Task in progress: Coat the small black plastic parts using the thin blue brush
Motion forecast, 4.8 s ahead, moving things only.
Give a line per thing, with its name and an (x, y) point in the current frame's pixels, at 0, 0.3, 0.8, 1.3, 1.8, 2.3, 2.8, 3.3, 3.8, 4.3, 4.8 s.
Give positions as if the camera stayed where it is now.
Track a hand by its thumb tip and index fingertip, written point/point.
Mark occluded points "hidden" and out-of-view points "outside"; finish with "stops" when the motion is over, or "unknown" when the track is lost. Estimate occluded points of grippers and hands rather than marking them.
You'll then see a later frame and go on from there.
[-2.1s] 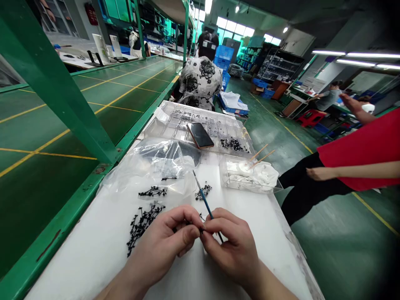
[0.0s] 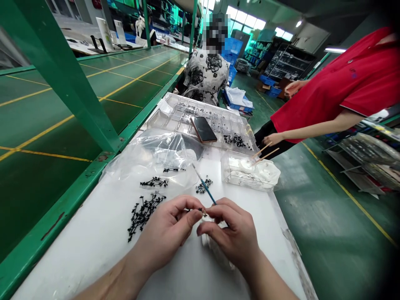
thin blue brush: (209, 193) (219, 191) (215, 191) (234, 198) (235, 207) (232, 208) (230, 207) (248, 197) (215, 174) (215, 176) (227, 184)
small black plastic rod part: (204, 213) (207, 213) (205, 215) (193, 199) (188, 195) (189, 196) (190, 197) (197, 205) (188, 193) (192, 197) (204, 208)
left hand: (204, 208)/(204, 216) (203, 212)/(202, 221) (207, 219)/(201, 226) (191, 202)/(190, 206) (185, 198)/(184, 200) (184, 200)/(187, 202) (186, 201)/(188, 203) (196, 203)/(196, 213) (189, 194)/(188, 205) (194, 197)/(192, 210) (202, 211)/(204, 220)
right hand: (202, 222)/(207, 218) (213, 222)/(209, 211) (214, 221)/(208, 214) (267, 233)/(251, 230) (297, 223)/(259, 218) (283, 215)/(252, 218) (278, 213)/(250, 217) (244, 209)/(237, 196) (206, 192)/(203, 189) (207, 191)/(204, 194) (219, 216)/(215, 211)

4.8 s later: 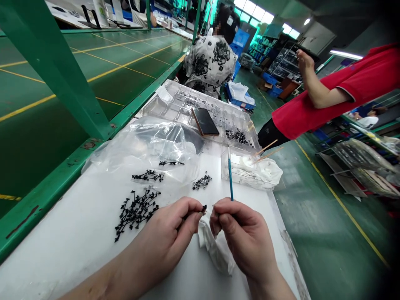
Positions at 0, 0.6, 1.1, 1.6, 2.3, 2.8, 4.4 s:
thin blue brush: (231, 183) (241, 183) (240, 181) (241, 178) (267, 157) (201, 194) (181, 187)
small black plastic rod part: (204, 208) (207, 212) (209, 216) (208, 212) hidden hidden hidden
left hand: (202, 212)/(203, 222) (203, 216)/(207, 228) (198, 215)/(203, 217) (201, 209)/(199, 212) (192, 195)/(195, 199) (205, 219)/(206, 220) (186, 192)/(184, 210)
right hand: (220, 218)/(217, 213) (211, 218)/(209, 212) (212, 223)/(215, 221) (221, 218)/(221, 219) (242, 186)/(238, 179) (183, 255)/(185, 261) (220, 150)/(226, 150)

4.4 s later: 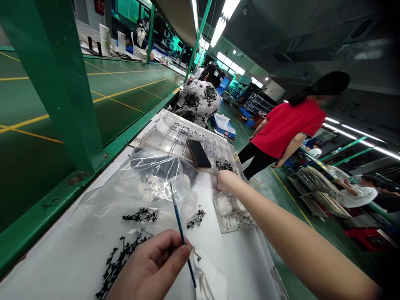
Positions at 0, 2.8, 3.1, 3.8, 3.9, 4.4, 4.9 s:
thin blue brush: (182, 233) (181, 239) (188, 248) (205, 233) (238, 229) (240, 213) (265, 243)
left hand: (190, 241)/(185, 261) (194, 254)/(179, 256) (199, 262)/(187, 268) (201, 258)/(198, 255) (196, 249)/(197, 239) (186, 233)/(189, 233) (194, 247)/(201, 231)

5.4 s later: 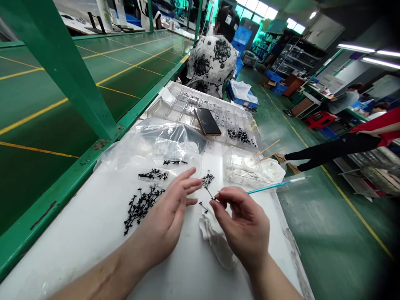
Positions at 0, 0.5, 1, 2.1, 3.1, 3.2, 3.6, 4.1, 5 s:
thin blue brush: (266, 188) (265, 189) (270, 211) (249, 202) (258, 172) (243, 171) (216, 174) (219, 172) (221, 180)
small black plastic rod part: (211, 194) (212, 216) (200, 198) (198, 200) (195, 196) (195, 195) (193, 193) (193, 193) (206, 209)
left hand: (188, 197)/(202, 183) (205, 216)/(211, 222) (201, 200)/(198, 206) (199, 201)/(197, 210) (196, 199)/(194, 205) (196, 198)/(194, 204) (194, 197)/(193, 203) (194, 197)/(193, 203) (206, 213)/(205, 220)
right hand: (212, 207)/(216, 200) (219, 219)/(224, 206) (254, 257)/(264, 256) (296, 197)/(271, 213) (238, 190)/(232, 186) (228, 189)/(219, 186) (211, 187)/(209, 183) (215, 185)/(213, 187) (232, 204)/(228, 203)

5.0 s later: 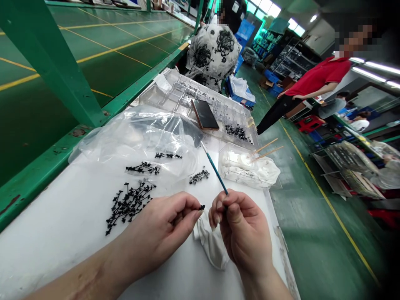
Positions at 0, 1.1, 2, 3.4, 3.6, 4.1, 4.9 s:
thin blue brush: (219, 178) (204, 183) (213, 181) hidden hidden hidden hidden
small black plastic rod part: (201, 208) (202, 207) (207, 215) hidden hidden hidden (264, 253)
left hand: (201, 213)/(200, 220) (197, 213)/(200, 219) (199, 218)/(207, 222) unknown
right hand: (230, 204)/(226, 203) (209, 212)/(203, 202) (213, 217)/(209, 215) unknown

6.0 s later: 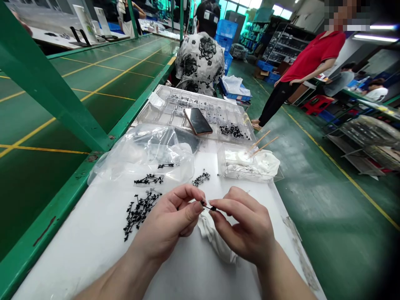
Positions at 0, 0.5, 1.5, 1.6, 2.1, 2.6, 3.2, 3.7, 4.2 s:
thin blue brush: hidden hidden (260, 197) (260, 197) (258, 195) (249, 197) (243, 199) hidden hidden
small black plastic rod part: (209, 207) (196, 195) (197, 197) (198, 199) (200, 199) (191, 192) (194, 196) (202, 201) (206, 207)
left hand: (206, 201)/(201, 203) (197, 190)/(193, 192) (199, 194)/(196, 187) (199, 195)/(197, 190) (200, 195)/(197, 192) (193, 186)/(189, 184) (195, 193)/(193, 196) (202, 199)/(201, 201) (200, 204)/(207, 206)
right hand: (215, 214)/(210, 206) (230, 206)/(221, 187) (306, 194)/(308, 190) (302, 194)/(304, 191) (300, 190)/(299, 187) (232, 188)/(227, 184) (209, 177)/(210, 180) (215, 202)/(215, 201) (214, 215)/(207, 211)

